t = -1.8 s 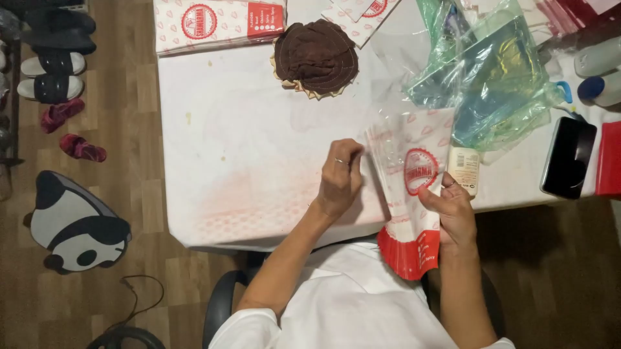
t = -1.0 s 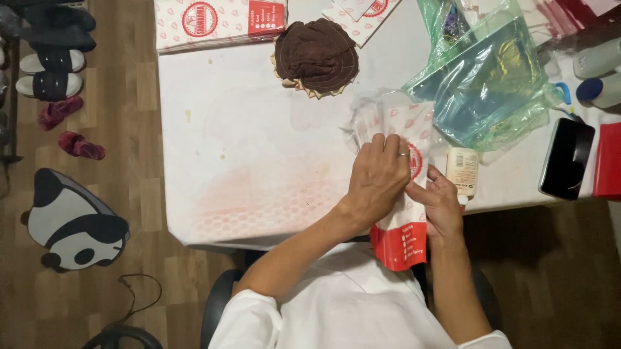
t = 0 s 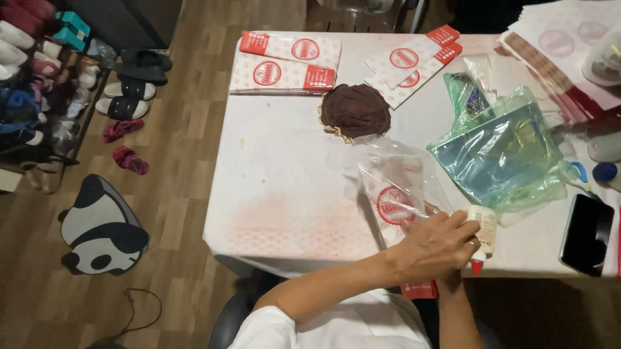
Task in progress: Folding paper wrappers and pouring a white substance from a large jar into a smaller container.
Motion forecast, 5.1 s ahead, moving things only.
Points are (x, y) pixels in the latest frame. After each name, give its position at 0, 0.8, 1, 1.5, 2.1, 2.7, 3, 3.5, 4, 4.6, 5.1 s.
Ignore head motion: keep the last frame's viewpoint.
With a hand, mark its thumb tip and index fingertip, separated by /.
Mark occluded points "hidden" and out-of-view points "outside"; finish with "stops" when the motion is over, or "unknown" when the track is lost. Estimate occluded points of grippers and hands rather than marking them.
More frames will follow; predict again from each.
bundle of paper wrappers in a clear plastic sleeve: (400, 215) (416, 214) (398, 218) (425, 216) (416, 214) (391, 219) (372, 208) (363, 214) (351, 216) (341, 212) (347, 207)
left hand: (470, 239)/(468, 240) (452, 229)/(458, 218) (479, 247)/(466, 258) (480, 305)/(465, 313) (444, 291)/(446, 291) (371, 179)/(361, 165) (334, 216)/(325, 170) (337, 226)/(345, 205) (369, 222)/(378, 210) (411, 220)/(412, 222) (393, 234)/(421, 187)
right hand: (435, 219)/(433, 220) (447, 224)/(448, 227) (436, 228)/(438, 222) (427, 217)/(432, 207) (416, 214)/(426, 195) (386, 221)/(391, 205) (370, 209)/(374, 209) (355, 221)/(360, 223) (394, 228)/(403, 215) (382, 256)/(426, 191) (388, 229)/(404, 211)

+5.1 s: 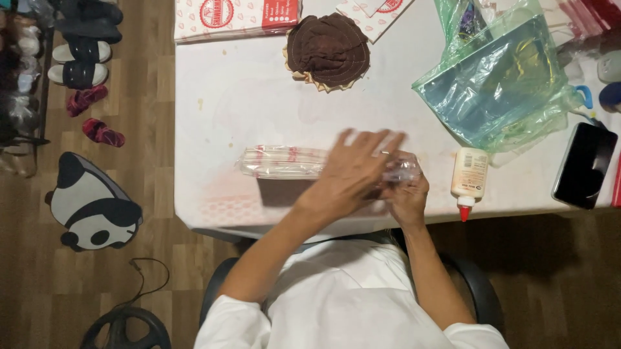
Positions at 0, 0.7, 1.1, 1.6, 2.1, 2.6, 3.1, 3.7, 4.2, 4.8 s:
bundle of paper wrappers in a clear plastic sleeve: (325, 164) (333, 160) (326, 160) (321, 152) (317, 154) (315, 143) (318, 147) (319, 149) (321, 126) (249, 3)
stack of packaged red and white wrappers: (237, 16) (237, 16) (237, 16) (237, 16) (237, 16) (237, 16) (237, 16) outside outside outside
left hand: (376, 189)/(403, 135) (284, 160)/(269, 143) (270, 142)/(270, 143) (259, 133)/(256, 128) (287, 147)/(253, 126) (390, 180)/(389, 141) (264, 128)/(236, 122) (233, 20)/(239, 35) outside/(240, 28) outside
right hand: (372, 183)/(388, 162) (396, 151)/(402, 156) (404, 150)/(412, 154) (402, 134)/(406, 137) (384, 122)/(384, 122) (389, 122)/(385, 124) (390, 128)/(386, 129) (396, 123)/(395, 128) (408, 91)/(406, 93) outside

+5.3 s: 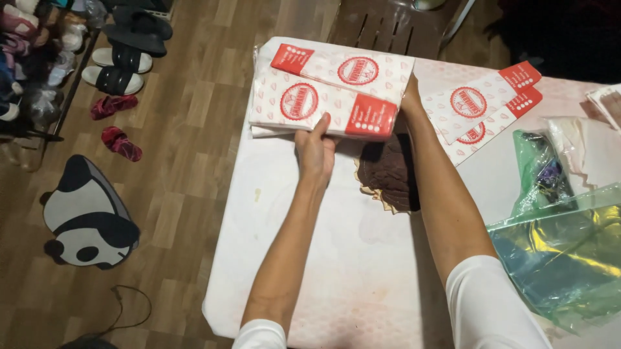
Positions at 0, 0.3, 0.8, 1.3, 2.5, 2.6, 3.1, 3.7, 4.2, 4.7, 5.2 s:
stack of packaged red and white wrappers: (330, 92) (338, 93) (328, 94) (322, 99) stops
loose red and white paper wrappers: (475, 109) (475, 109) (475, 109) (475, 109) (475, 109) (475, 109) (475, 109) (487, 94) (536, 189) outside (399, 314)
left hand: (332, 113)/(316, 103) (341, 119)/(325, 113) (335, 116)/(319, 120) (335, 130)/(327, 136) (339, 159)/(332, 157) (340, 160)/(332, 159) (480, 171)/(472, 149) (459, 108)/(461, 103) (471, 203)/(478, 197) (436, 343)/(440, 294) (355, 273)/(350, 256)
right hand: (382, 76)/(379, 77) (372, 71)/(367, 74) (343, 87)/(378, 41) (347, 108)/(360, 71) outside outside outside outside (542, 328)/outside outside (453, 344)/(474, 325)

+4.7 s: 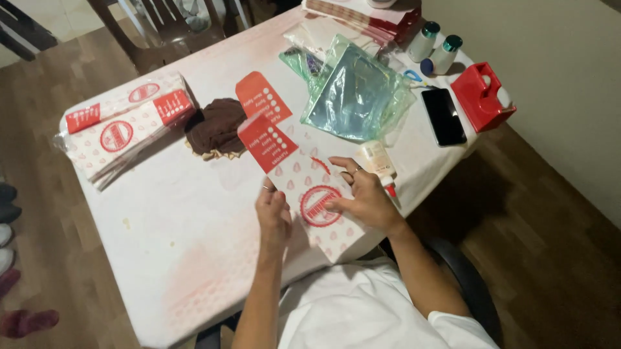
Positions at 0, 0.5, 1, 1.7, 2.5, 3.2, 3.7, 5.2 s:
loose red and white paper wrappers: (303, 184) (277, 202) (267, 189) (248, 181) (260, 186) (255, 180) (240, 175) (247, 177)
glue bottle with red tip: (378, 161) (378, 161) (378, 161) (378, 161) (373, 154) (374, 167) (324, 136) (281, 100)
left hand: (283, 186)/(278, 163) (215, 195)/(209, 190) (209, 204)/(205, 204) (239, 194)/(231, 192) (274, 218)/(281, 213) (280, 182)/(259, 154) (301, 154)/(293, 133) (311, 150)/(314, 142)
right hand: (321, 207)/(325, 154) (332, 193)/(335, 171) (319, 157)/(324, 142) (292, 170)/(313, 138) (359, 151)/(366, 136) (376, 187)/(387, 158) (331, 158)/(338, 133) unknown

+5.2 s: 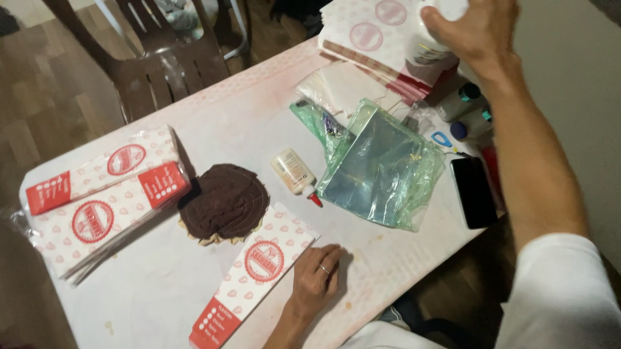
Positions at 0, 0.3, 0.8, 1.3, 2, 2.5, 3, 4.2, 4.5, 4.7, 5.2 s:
large white jar: hidden (403, 178) (363, 263) (359, 264) (359, 263) (360, 262) (370, 259) (345, 242) (348, 228) stops
white jar lid: hidden (425, 162) (370, 256) (368, 261) (366, 259) (370, 257) (433, 250) (406, 183) stops
small frosted bottle: (476, 122) (476, 122) (476, 122) (476, 122) (476, 122) (476, 122) (476, 122) (488, 127) (487, 127) (502, 152) (412, 321)
teal bottle cap: (488, 112) (488, 112) (488, 112) (488, 112) (488, 112) (488, 112) (488, 112) (502, 119) (507, 117) (527, 149) (440, 332)
left hand: (336, 257)/(341, 250) (391, 258)/(346, 211) (383, 274)/(345, 238) (380, 284)/(352, 232) (378, 290)/(356, 231) (380, 297)/(355, 229) (382, 293)/(356, 229) (361, 268)/(318, 218) (365, 248)/(322, 205) (365, 261)/(314, 212) (425, 318)/(410, 302)

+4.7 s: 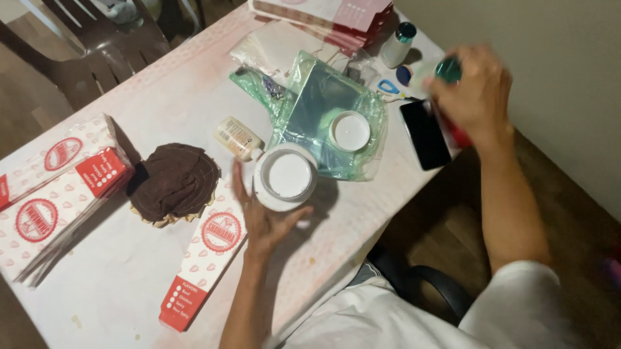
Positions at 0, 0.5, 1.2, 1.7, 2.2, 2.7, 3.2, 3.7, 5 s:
small frosted bottle: (430, 80) (350, 253) (325, 232) (324, 215) stops
small frosted bottle: (395, 48) (395, 48) (395, 48) (393, 51) (396, 140) (365, 344) (344, 324) (348, 293) (355, 204)
teal bottle cap: (406, 31) (406, 31) (406, 31) (404, 32) (419, 130) (358, 340) (335, 324) (356, 282) (393, 181)
teal bottle cap: (448, 70) (359, 251) (385, 160) (376, 165) stops
left hand: (303, 206)/(247, 166) (371, 251)/(358, 240) (351, 246)/(335, 218) (357, 231)/(321, 195) (360, 250)/(314, 228) (387, 290)/(373, 275) (363, 316)/(374, 265) (348, 324)/(373, 301) (385, 250)/(365, 230)
right hand: (426, 83)/(448, 63) (336, 237)/(362, 243) (376, 166)/(391, 154) (394, 46)/(404, 17) (391, 140)/(415, 120) outside/(344, 336) (376, 327)/(349, 344) (366, 315)/(335, 281) (395, 187)/(409, 181)

